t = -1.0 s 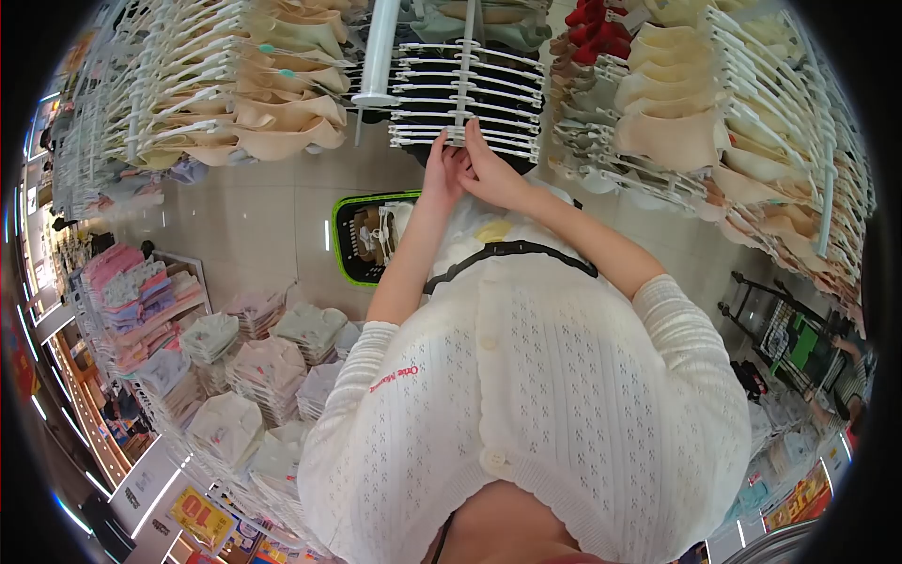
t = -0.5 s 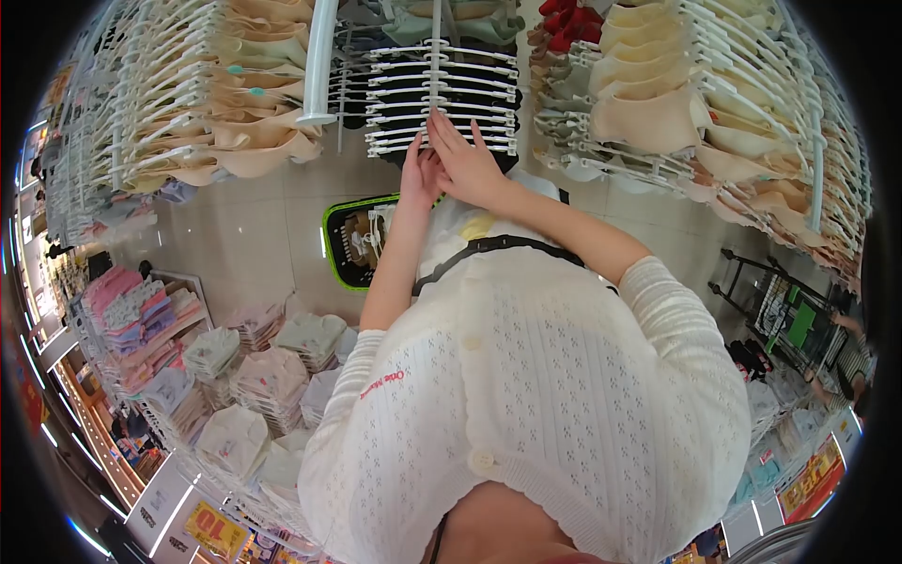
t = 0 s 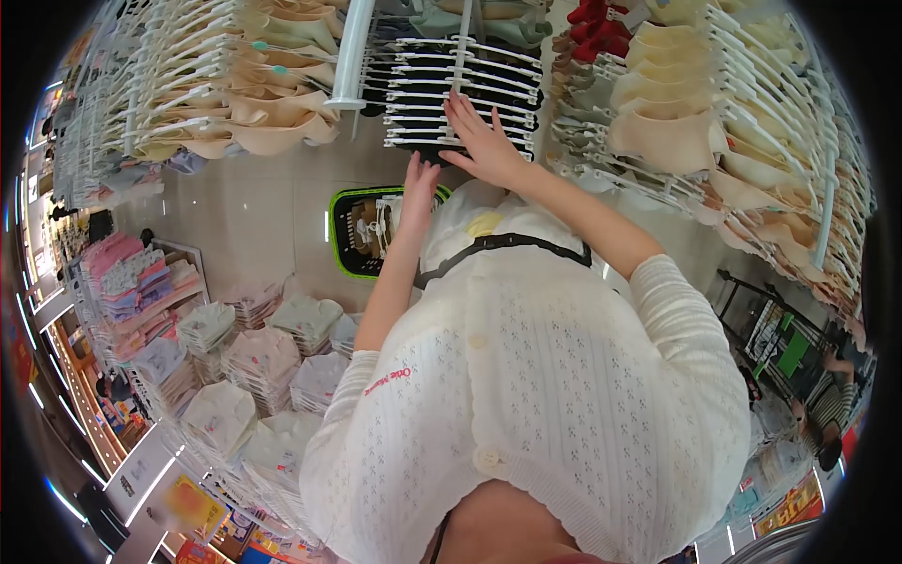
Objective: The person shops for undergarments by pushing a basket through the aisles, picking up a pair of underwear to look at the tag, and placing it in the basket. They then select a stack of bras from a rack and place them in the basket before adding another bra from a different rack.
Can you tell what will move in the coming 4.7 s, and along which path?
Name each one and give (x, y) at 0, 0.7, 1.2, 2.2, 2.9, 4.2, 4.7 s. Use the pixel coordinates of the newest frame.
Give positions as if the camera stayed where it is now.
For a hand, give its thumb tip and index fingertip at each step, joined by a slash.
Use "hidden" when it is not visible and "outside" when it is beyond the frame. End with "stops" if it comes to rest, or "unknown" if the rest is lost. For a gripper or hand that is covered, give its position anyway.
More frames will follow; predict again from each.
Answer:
cream bras on white hangers: (390, 226) (390, 226) (390, 226) (390, 226) (399, 223) (409, 226) (410, 227)
left hand: (433, 163)/(417, 151) (437, 214)/(427, 194) (421, 257)/(413, 245) (371, 236)/(376, 230) (370, 224)/(379, 222) (378, 219)/(383, 217) (382, 219)/(387, 220)
right hand: (447, 152)/(450, 104) (424, 109)/(427, 68) (424, 106)/(419, 79) (449, 87)/(446, 54) (460, 83)/(457, 48) (438, 95)/(440, 62) (438, 90)/(449, 59)

